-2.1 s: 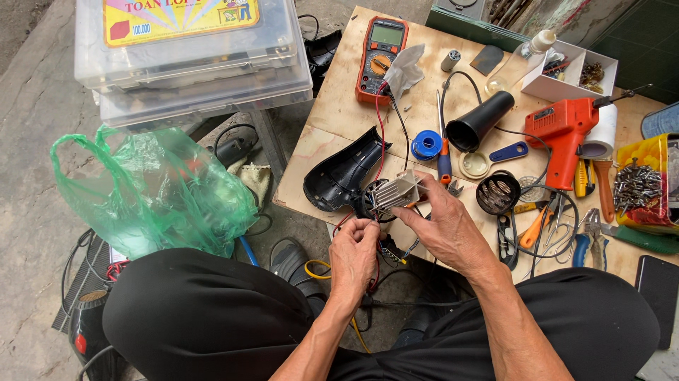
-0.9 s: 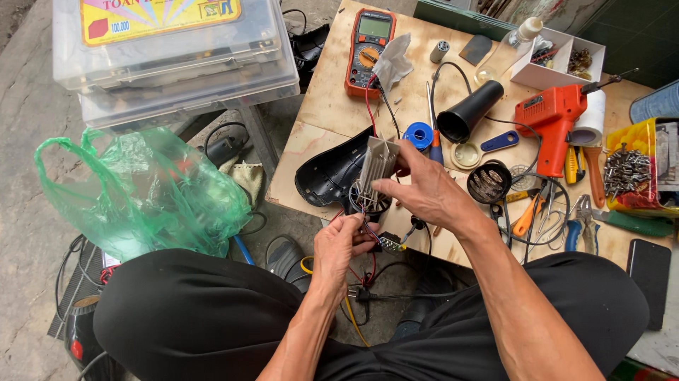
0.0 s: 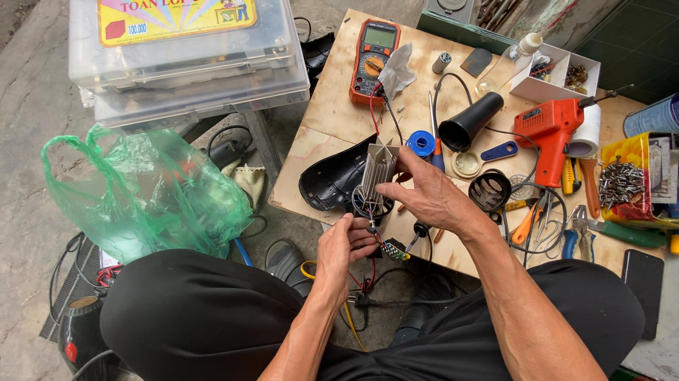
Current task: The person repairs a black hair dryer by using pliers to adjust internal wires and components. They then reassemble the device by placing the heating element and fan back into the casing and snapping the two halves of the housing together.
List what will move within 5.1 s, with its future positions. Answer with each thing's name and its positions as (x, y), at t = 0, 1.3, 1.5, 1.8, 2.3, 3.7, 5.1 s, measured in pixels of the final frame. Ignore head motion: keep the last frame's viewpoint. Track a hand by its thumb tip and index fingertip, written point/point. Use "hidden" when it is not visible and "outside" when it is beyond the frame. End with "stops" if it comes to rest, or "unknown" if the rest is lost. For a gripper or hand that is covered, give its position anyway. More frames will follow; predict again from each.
heating element and fan assembly: (376, 182) (358, 173) (356, 173) (356, 175) (354, 175) (335, 189) (329, 192)
small green circuit board: (394, 250) (391, 237) (391, 238) (391, 238) (395, 237) (384, 239) (380, 240)
left hand: (351, 215)/(370, 224) (323, 186)/(343, 191) (321, 193)/(342, 195) (323, 199)/(343, 197) (319, 198)/(342, 198) (301, 217)/(326, 208) (295, 221)/(322, 212)
right hand: (378, 190)/(377, 162) (380, 219)/(379, 206) (382, 215)/(382, 209) (390, 208)/(386, 208) (397, 205)/(389, 196) (456, 154)/(464, 142) (432, 167)/(446, 145)

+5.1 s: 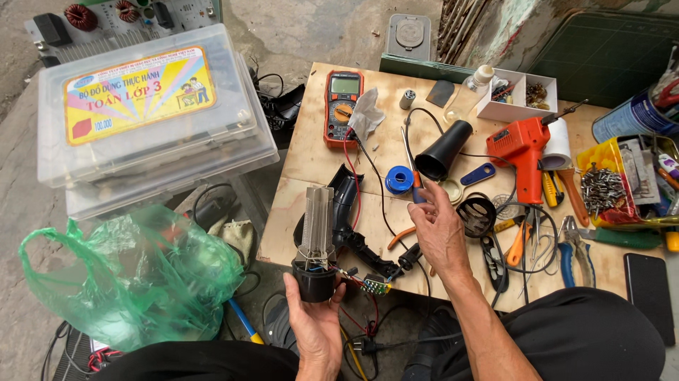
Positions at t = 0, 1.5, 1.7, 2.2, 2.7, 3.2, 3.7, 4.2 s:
heating element and fan assembly: (316, 243) (318, 243) (316, 243) (313, 245) (318, 245) (322, 242) (343, 250) (330, 281)
black cone-shaped barrel sleeve: (443, 149) (443, 149) (443, 149) (443, 149) (446, 149) (457, 157) (406, 162) (360, 232)
small green circuit board: (375, 286) (377, 287) (375, 286) (374, 285) (376, 287) (377, 287) (379, 295) (380, 300)
left hand: (285, 280)/(313, 264) (287, 280)/(310, 263) (287, 280)/(310, 263) (285, 280)/(309, 265) (286, 279)/(309, 264) (290, 277)/(312, 262) (308, 276)/(309, 260) (309, 275)/(316, 260)
right hand: (414, 205)/(424, 181) (504, 207)/(491, 229) (501, 207)/(483, 208) (494, 208)/(496, 202) (461, 133)/(479, 143) (473, 141)/(466, 146) (397, 154)/(408, 137) (354, 232)/(358, 214)

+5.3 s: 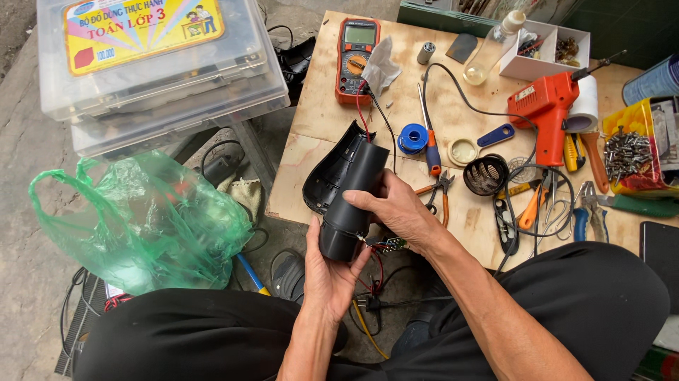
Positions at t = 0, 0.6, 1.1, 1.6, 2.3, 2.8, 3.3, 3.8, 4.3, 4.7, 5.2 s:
heating element and fan assembly: (338, 241) (339, 242) (334, 229) (339, 234) (346, 240) (353, 235) (375, 231) (374, 224) (352, 222) (340, 227) (319, 223)
black cone-shaped barrel sleeve: (356, 190) (360, 190) (365, 182) (366, 184) (368, 187) (366, 189) (370, 185) (371, 184) (363, 182) (353, 180) (342, 180)
small green circuit board: (392, 244) (388, 247) (385, 249) hidden hidden hidden hidden (363, 253) stops
left hand: (313, 216)/(343, 218) (315, 213)/(336, 217) (354, 229)/(327, 204) (368, 238)/(321, 206) (369, 242)/(327, 213) (382, 257)/(314, 215) (390, 262)/(324, 217) (388, 250)/(336, 212) (378, 247)/(321, 210) (367, 248)/(307, 210) (333, 239)/(299, 209)
right hand: (346, 194)/(354, 182) (347, 199)/(360, 184) (366, 204)/(353, 195) (365, 215)/(349, 199) (376, 221)/(359, 207) (390, 208)/(396, 218) (403, 201)/(384, 202) (401, 197)/(373, 198) (381, 196)/(360, 200) (366, 201)/(355, 197) (367, 198)/(345, 187)

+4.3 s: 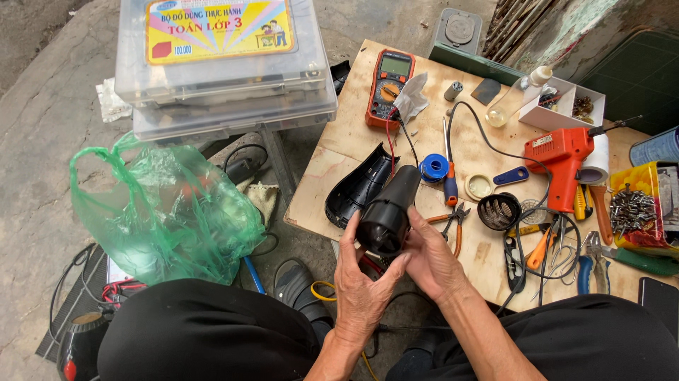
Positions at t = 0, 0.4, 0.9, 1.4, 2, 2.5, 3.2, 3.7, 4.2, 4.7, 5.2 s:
heating element and fan assembly: (381, 231) (369, 233) (350, 227) (348, 223) (387, 227) (398, 233) (385, 223) (351, 242) stops
black cone-shaped barrel sleeve: (397, 194) (389, 191) (378, 189) (379, 185) (405, 186) (413, 189) (394, 179) (355, 193) stops
black hair dryer housing half with handle: (356, 186) (356, 186) (356, 186) (356, 186) (356, 186) (355, 204) (348, 214) (335, 223) (333, 219) (366, 200) hidden
small green circuit board: (388, 261) (389, 260) (389, 258) (397, 256) (402, 259) (412, 265) (408, 255) hidden hidden hidden (402, 259)
left hand: (406, 257)/(355, 215) (395, 256)/(341, 212) (366, 243)/(332, 212) (352, 233)/(335, 216) (357, 213)/(331, 191) (330, 228)/(329, 216) (320, 223)/(331, 220) (320, 231)/(338, 227) (322, 230)/(342, 226) (323, 226)/(345, 228) (324, 228)/(339, 226)
right hand: (412, 210)/(387, 212) (398, 212)/(385, 208) (399, 209)/(376, 197) (389, 208)/(376, 197) (405, 210)/(392, 203) (416, 215)/(400, 204) (391, 199)/(387, 199) (344, 224)/(369, 197) (348, 233)/(368, 214) (346, 251)/(361, 212) (343, 182)/(366, 162)

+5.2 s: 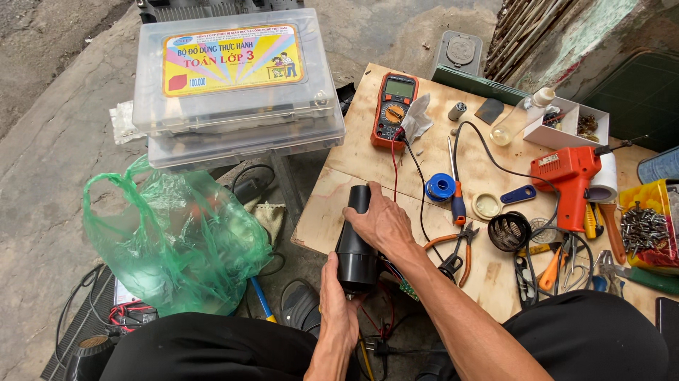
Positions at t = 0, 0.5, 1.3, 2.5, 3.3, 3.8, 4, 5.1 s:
heating element and fan assembly: (358, 273) (356, 275) (374, 281) hidden hidden hidden hidden hidden
black cone-shaped barrel sleeve: (358, 224) (358, 229) (372, 227) (388, 250) (379, 237) (364, 222) (372, 215) (353, 193)
black hair dryer housing half with handle: hidden hidden (357, 239) (387, 201) (409, 265) (393, 252) (394, 247) (363, 222)
small green circuit board: (408, 288) (410, 290) hidden (475, 285) (448, 270) (440, 253) (438, 252) (388, 248)
left hand: (330, 257)/(344, 254) (329, 258)/(343, 252) (391, 249)/(373, 244) (407, 295)/(384, 249) (390, 263)/(386, 252) (374, 247)/(367, 231) (387, 235)/(376, 225) (365, 202)/(340, 190)
right hand: (347, 210)/(370, 188) (347, 209)/(375, 193) (364, 225)/(395, 203) (383, 243)/(382, 229) (443, 201)/(425, 198) (456, 277)/(442, 234) (444, 274)/(438, 253) (395, 254)/(393, 251)

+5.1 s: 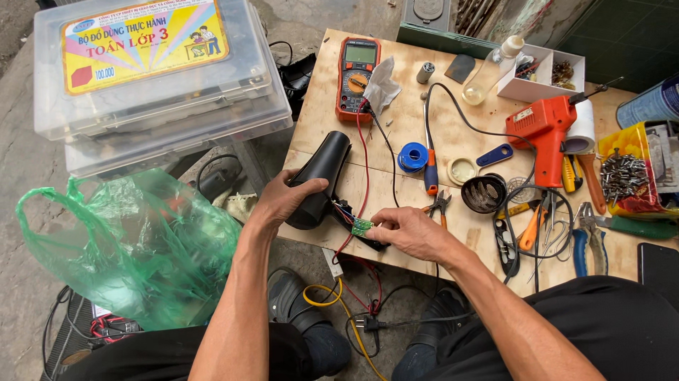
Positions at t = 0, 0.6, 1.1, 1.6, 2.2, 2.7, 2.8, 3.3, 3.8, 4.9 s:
small green circuit board: (362, 228) (366, 213) (361, 206) (364, 208) (363, 212) (357, 226) (356, 226) (359, 229) (360, 222) (353, 217)
left hand: (331, 184)/(307, 173) (323, 173)/(304, 170) (314, 171)/(302, 171) (315, 174)/(301, 174) (317, 178)/(303, 176) (321, 178)/(298, 175) (321, 180)/(296, 172) (333, 245)/(330, 242) (351, 229)/(346, 223) (355, 230)/(346, 215)
right hand: (368, 233)/(368, 230) (371, 220)/(373, 207) (366, 212)/(369, 200) (368, 214)/(371, 202) (368, 217)/(368, 202) (363, 231)/(363, 219) (360, 234)/(361, 217) (364, 239)/(363, 222) (367, 232)/(363, 217) (361, 225)/(358, 211)

